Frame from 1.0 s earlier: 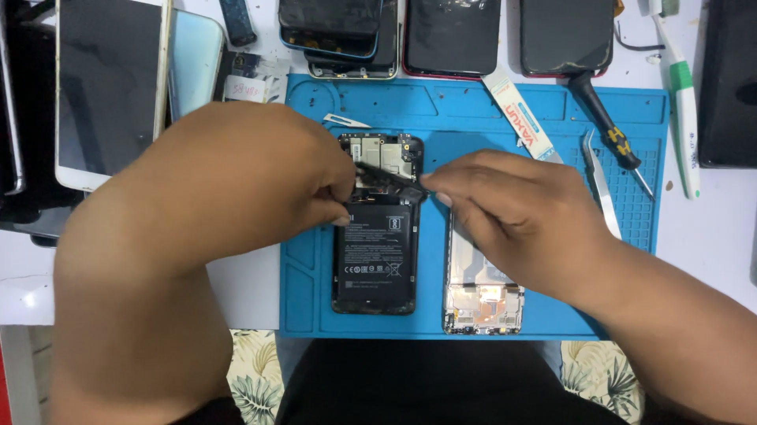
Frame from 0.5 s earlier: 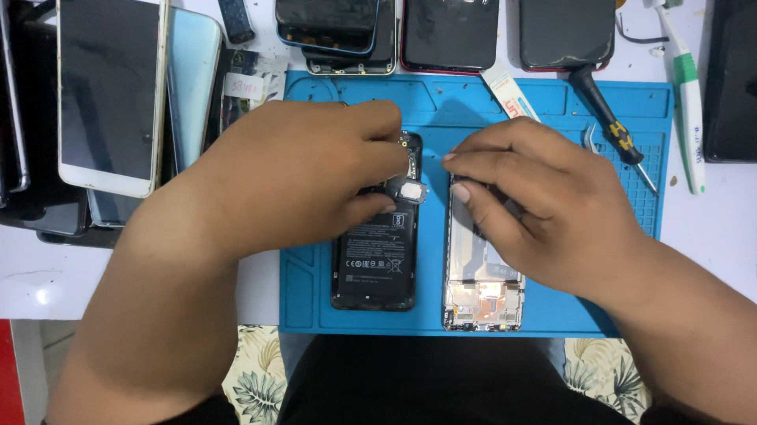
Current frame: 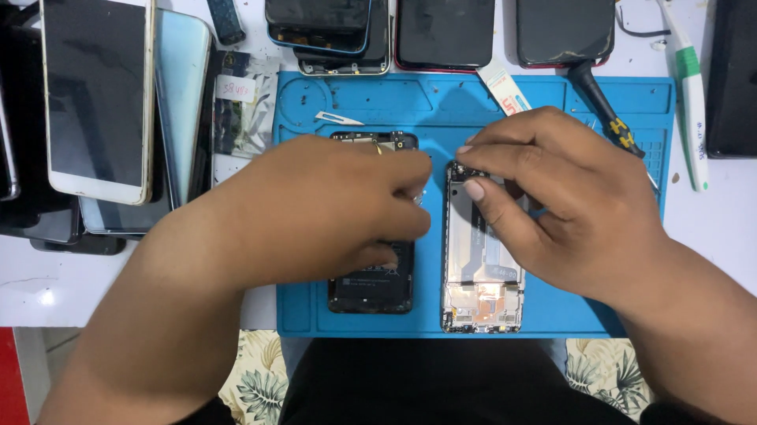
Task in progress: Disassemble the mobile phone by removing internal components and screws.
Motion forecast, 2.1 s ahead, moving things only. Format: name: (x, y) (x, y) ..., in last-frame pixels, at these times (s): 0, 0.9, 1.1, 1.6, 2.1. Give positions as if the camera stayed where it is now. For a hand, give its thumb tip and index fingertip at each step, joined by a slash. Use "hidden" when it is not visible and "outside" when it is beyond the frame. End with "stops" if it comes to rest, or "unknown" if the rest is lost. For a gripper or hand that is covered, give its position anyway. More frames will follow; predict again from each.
left hand: (380, 257)/(392, 232) (350, 290)/(348, 309) (359, 296)/(358, 312) (388, 243)/(421, 241) (407, 237)/(431, 228)
right hand: (474, 179)/(466, 160) (591, 109)/(600, 78) (584, 115)/(590, 98) (501, 204)/(505, 197) (499, 197)/(498, 200)

